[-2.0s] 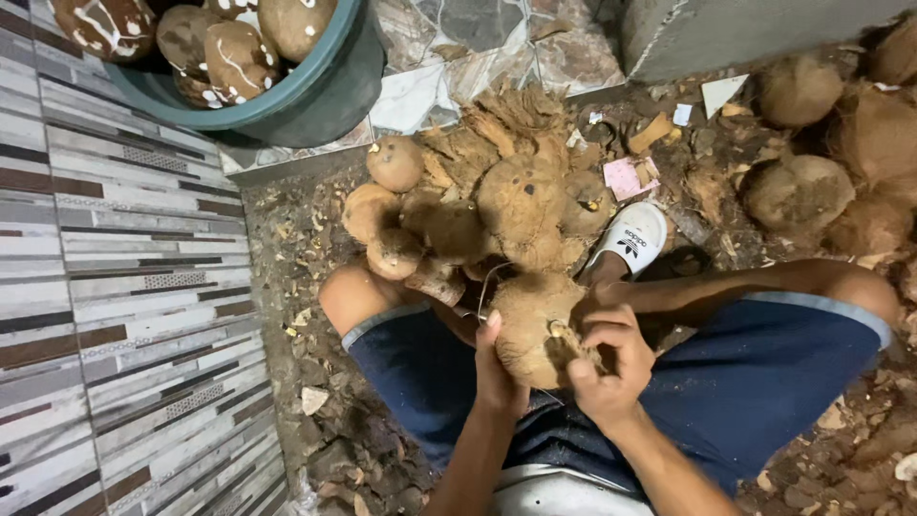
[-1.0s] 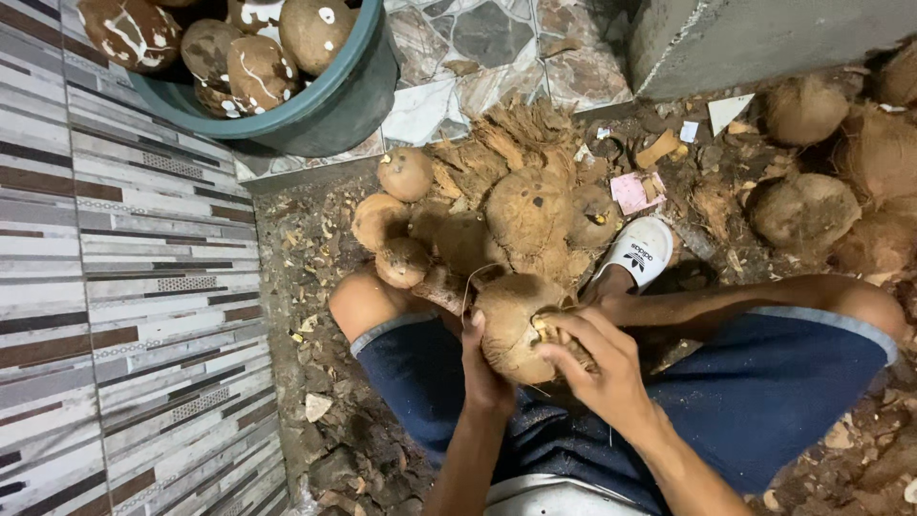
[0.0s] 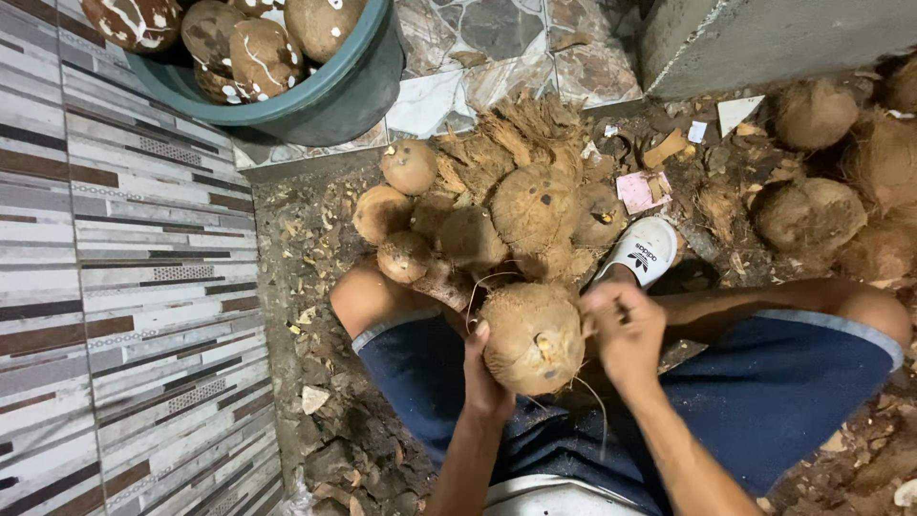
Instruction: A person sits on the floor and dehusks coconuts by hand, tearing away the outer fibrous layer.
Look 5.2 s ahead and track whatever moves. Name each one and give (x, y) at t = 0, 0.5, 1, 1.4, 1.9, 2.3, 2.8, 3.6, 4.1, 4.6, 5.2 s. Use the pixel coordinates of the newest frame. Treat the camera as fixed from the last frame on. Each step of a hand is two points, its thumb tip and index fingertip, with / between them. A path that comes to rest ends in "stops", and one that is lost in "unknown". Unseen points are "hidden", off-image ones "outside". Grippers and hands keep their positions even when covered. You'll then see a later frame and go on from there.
round brown coconut with a small sprout: (530, 338) (466, 261) (473, 246) (480, 245) (487, 249) (490, 253) (484, 244) (445, 239) (415, 213) (404, 218) (394, 214)
small tuft of coconut husk: (593, 318) (609, 304) (586, 292) (576, 240) (555, 121) (528, 102) hidden hidden hidden hidden hidden
left hand: (495, 328)/(487, 301) (470, 242)/(434, 230) (492, 234)/(459, 213) (500, 228)/(466, 212) (495, 219)/(461, 203) (500, 223)/(463, 202) (497, 209)/(470, 199) (437, 199)/(414, 201) (409, 183)/(394, 173) (400, 180)/(366, 191) (421, 207)/(399, 186)
right hand: (590, 296)/(586, 310) (618, 286)/(607, 279) (580, 282)/(572, 291) (579, 218)/(575, 226) (563, 104)/(557, 110) (524, 78)/(544, 83) (516, 112)/(526, 91) (444, 268)/(438, 188) (417, 232)/(415, 171) (395, 216)/(400, 179) (419, 267)/(422, 234)

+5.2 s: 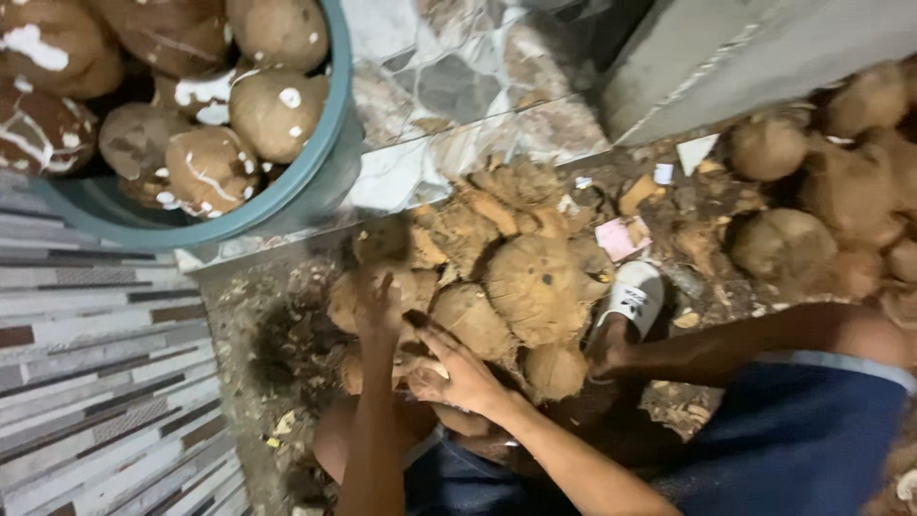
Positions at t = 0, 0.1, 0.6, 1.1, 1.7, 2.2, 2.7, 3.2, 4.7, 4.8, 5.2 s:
shaggy fibrous coconut: (851, 191) (851, 191) (851, 191) (851, 191) (851, 191) (851, 191) (854, 172) (843, 161) (832, 216) (838, 215) (859, 201)
left hand: (403, 297)/(376, 278) (414, 295)/(396, 277) (544, 279)/(550, 258) (689, 245)/(687, 234) (682, 242)/(682, 232) (680, 218)/(677, 226) (680, 218)/(679, 220) (841, 171)/(803, 138) (826, 223)/(806, 181) (859, 222)/(836, 180) outside/(891, 155)
right hand: (420, 380)/(416, 339) (434, 380)/(429, 340) (583, 282)/(590, 217) (716, 226)/(703, 186) (707, 203)/(707, 180) (842, 219)/(870, 158) (827, 185)/(897, 171) (813, 187)/(878, 157) (797, 233)/(872, 216) (793, 234)/(869, 221) (789, 234)/(871, 220)

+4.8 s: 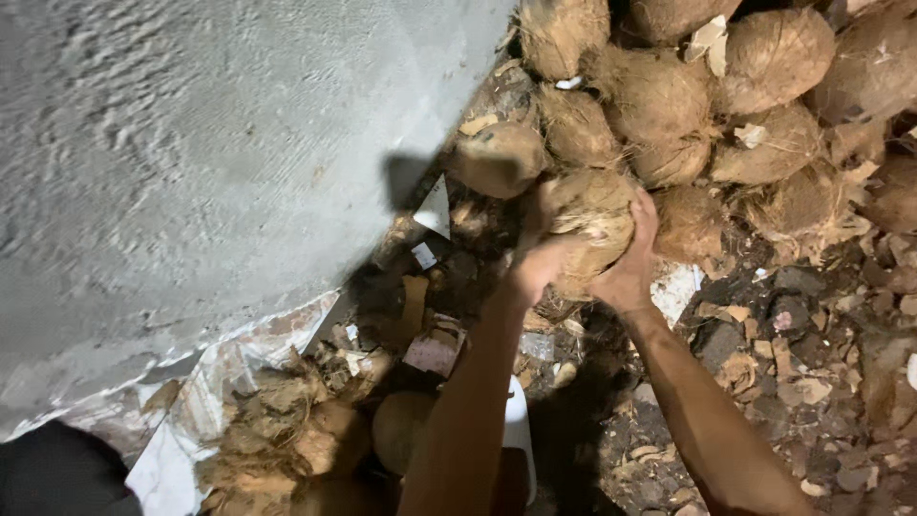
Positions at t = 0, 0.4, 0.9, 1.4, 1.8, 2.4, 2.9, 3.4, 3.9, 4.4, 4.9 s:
shaggy fibrous coconut: (589, 229) (572, 251) outside outside outside outside outside outside outside outside outside
left hand: (606, 244)/(560, 185) (584, 260)/(551, 195) outside outside outside outside outside outside outside outside outside
right hand: (563, 276)/(629, 210) (546, 303)/(621, 228) outside/(462, 405) outside outside outside outside outside outside outside outside

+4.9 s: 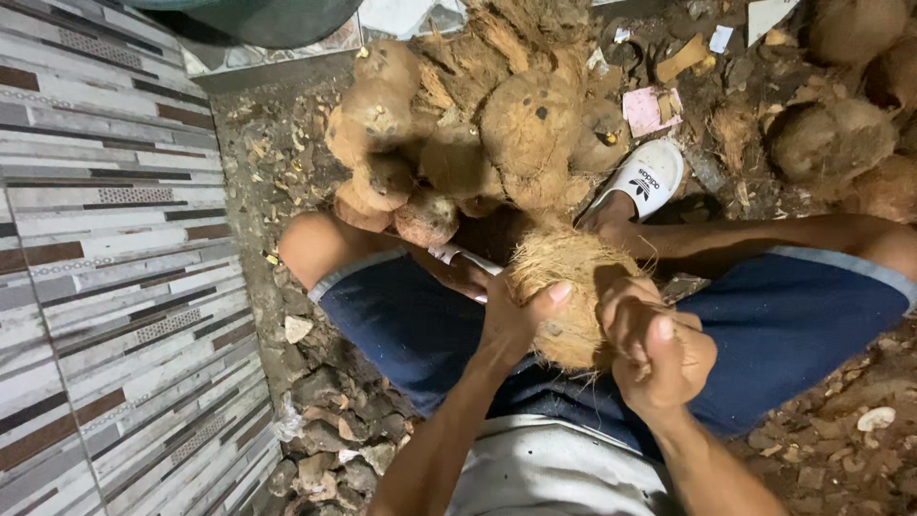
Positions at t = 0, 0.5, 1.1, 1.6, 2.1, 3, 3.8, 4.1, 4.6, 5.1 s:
shaggy fibrous coconut: (572, 298) (518, 245) (455, 154) (456, 137) (456, 140) (443, 155) (429, 154) (428, 141) (439, 148) (444, 141)
left hand: (559, 304)/(539, 277) (545, 230)/(525, 224) (469, 128)/(442, 119) (475, 128)/(432, 127) (474, 129)/(429, 127) (466, 120)/(443, 120) (437, 120)/(428, 120) (424, 133)/(399, 121) (458, 127)/(433, 122) (455, 124)/(432, 124)
right hand: (658, 318)/(638, 373) (571, 226)/(566, 276) (516, 130)/(505, 175) (494, 150)/(503, 143) (487, 162)/(485, 174) (450, 184)/(452, 148) (468, 133)/(467, 166) (454, 135)/(448, 143) (467, 151)/(456, 186) (454, 169)/(450, 170)

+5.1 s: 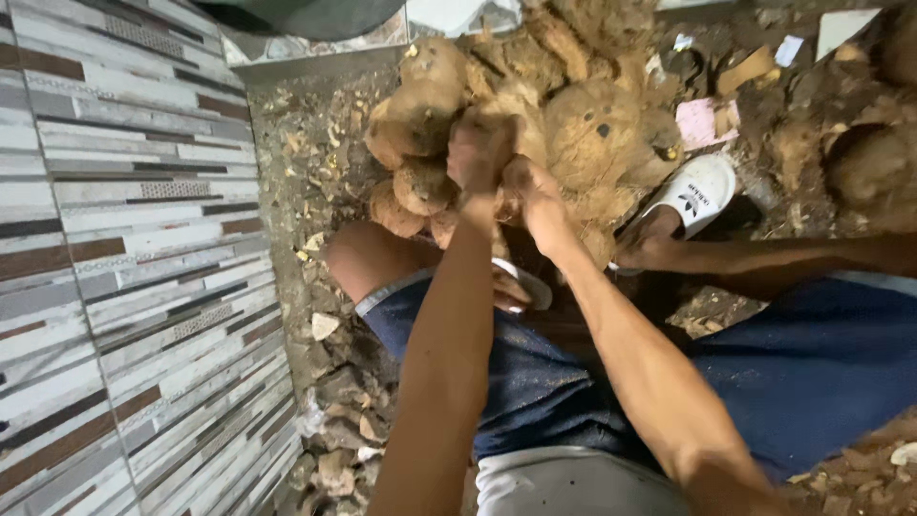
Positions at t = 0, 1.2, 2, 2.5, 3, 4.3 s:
shaggy fibrous coconut: (504, 143) (505, 156) (491, 158) (491, 159) (501, 147) (511, 158)
left hand: (518, 127)/(490, 124) (530, 109)/(491, 114) (488, 103)/(492, 130) (515, 108)/(479, 120) (541, 109)/(505, 113) (516, 116)/(501, 121)
right hand: (513, 174)/(509, 175) (556, 138)/(548, 140) (522, 160)/(519, 178) (510, 172)/(503, 183) (524, 161)/(514, 193) (531, 167)/(539, 201)

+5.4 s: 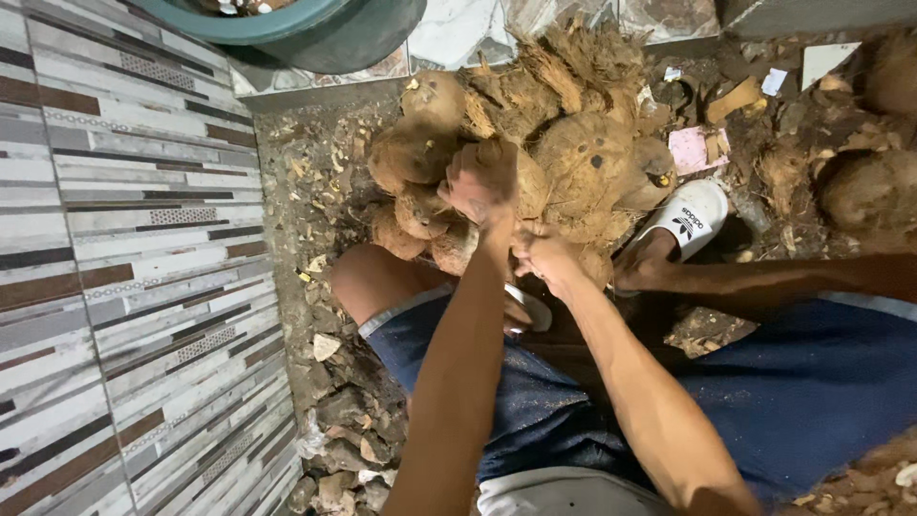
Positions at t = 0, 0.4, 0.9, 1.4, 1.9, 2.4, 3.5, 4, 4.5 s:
shaggy fibrous coconut: (504, 189) (498, 195) (498, 197) (505, 184) (509, 156) (498, 176) (503, 198) stops
torn strip of coconut husk: (521, 247) (564, 332) (613, 244) (614, 97) (589, 46) (584, 44) hidden hidden hidden
left hand: (494, 150)/(489, 161) (480, 142)/(484, 158) (495, 153)/(483, 168) (500, 168)/(487, 168) (508, 146)/(491, 152) (467, 166)/(485, 180) (505, 165)/(498, 163) (502, 167)/(506, 165) (495, 169)/(498, 166)
right hand: (511, 239)/(517, 250) (559, 338)/(556, 350) (610, 279)/(608, 248) (599, 139)/(603, 120) (539, 79)/(587, 60) (564, 97)/(572, 76) (538, 177)/(535, 179) (516, 177)/(532, 203) (530, 192)/(539, 223)

